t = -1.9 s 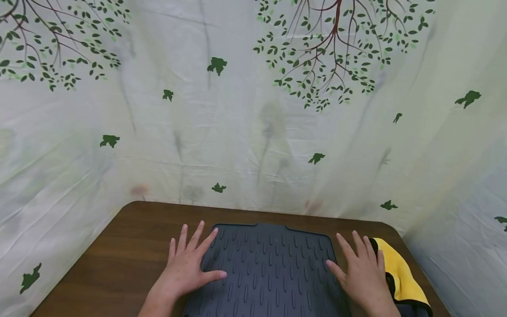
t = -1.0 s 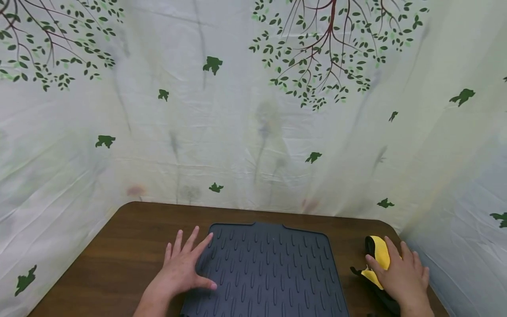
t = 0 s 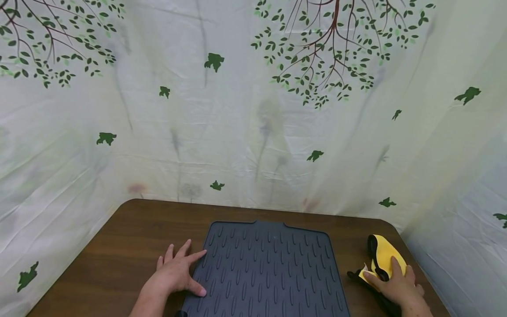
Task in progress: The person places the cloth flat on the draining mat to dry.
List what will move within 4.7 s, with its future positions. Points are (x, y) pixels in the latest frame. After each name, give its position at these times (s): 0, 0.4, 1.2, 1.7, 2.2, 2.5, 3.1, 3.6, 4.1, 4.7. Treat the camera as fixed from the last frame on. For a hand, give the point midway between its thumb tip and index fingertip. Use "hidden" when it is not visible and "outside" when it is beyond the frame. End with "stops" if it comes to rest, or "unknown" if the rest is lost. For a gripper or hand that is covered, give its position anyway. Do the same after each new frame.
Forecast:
yellow cloth with black trim: (387, 271) (385, 271) (381, 271) (382, 265) (391, 257) (392, 250) (388, 243) (380, 238) (372, 236) (357, 236)
right hand: (372, 267) (368, 271) (376, 275) (377, 267) (387, 254) (389, 242) (385, 231) (376, 227) (367, 227) (351, 228)

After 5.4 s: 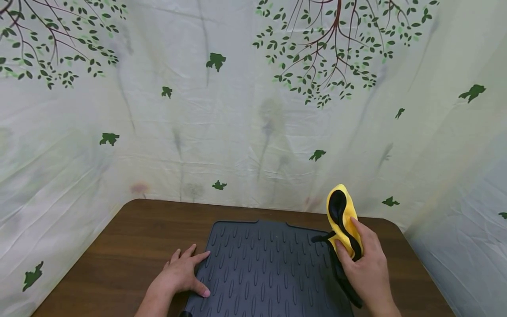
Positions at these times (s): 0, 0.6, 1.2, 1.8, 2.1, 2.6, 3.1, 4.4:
yellow cloth with black trim: (344, 235) (330, 236) (317, 237) (302, 241) (295, 243) (286, 246) (280, 250) (267, 271)
right hand: (336, 231) (324, 233) (311, 237) (295, 242) (289, 244) (281, 249) (274, 253) (270, 262)

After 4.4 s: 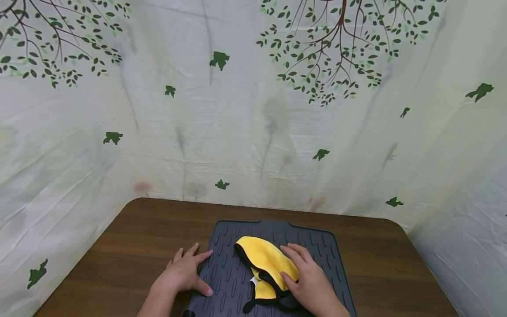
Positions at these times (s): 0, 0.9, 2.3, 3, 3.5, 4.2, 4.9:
right hand: (272, 262) (267, 286) (295, 275) (283, 281) (282, 278) (303, 263) (297, 274)

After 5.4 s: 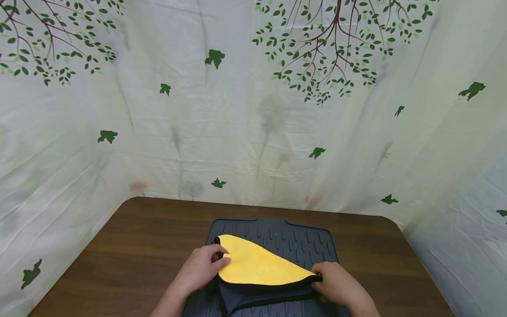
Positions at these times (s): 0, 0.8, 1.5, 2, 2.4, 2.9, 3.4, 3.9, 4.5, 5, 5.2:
yellow cloth with black trim: (264, 274) (269, 259) (259, 276) (259, 276) (260, 275) (262, 282) (263, 282) (265, 280) (269, 279) stops
left hand: (223, 257) (210, 238) (217, 254) (218, 246) (210, 238) (219, 248) (217, 246) (220, 246) (223, 244) (223, 253) (224, 251)
right hand: (304, 284) (318, 243) (298, 270) (295, 265) (302, 258) (301, 279) (301, 267) (301, 266) (307, 261) (307, 268) (307, 262)

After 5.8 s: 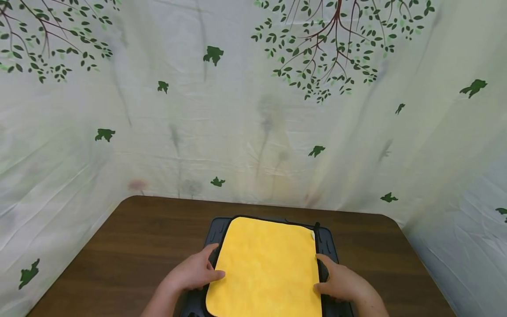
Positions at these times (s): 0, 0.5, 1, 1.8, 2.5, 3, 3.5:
left hand: (215, 259) (212, 265) (219, 270) (222, 236) (216, 279) (212, 288) (218, 268)
right hand: (306, 270) (303, 278) (304, 274) (298, 233) (300, 287) (299, 295) (304, 290)

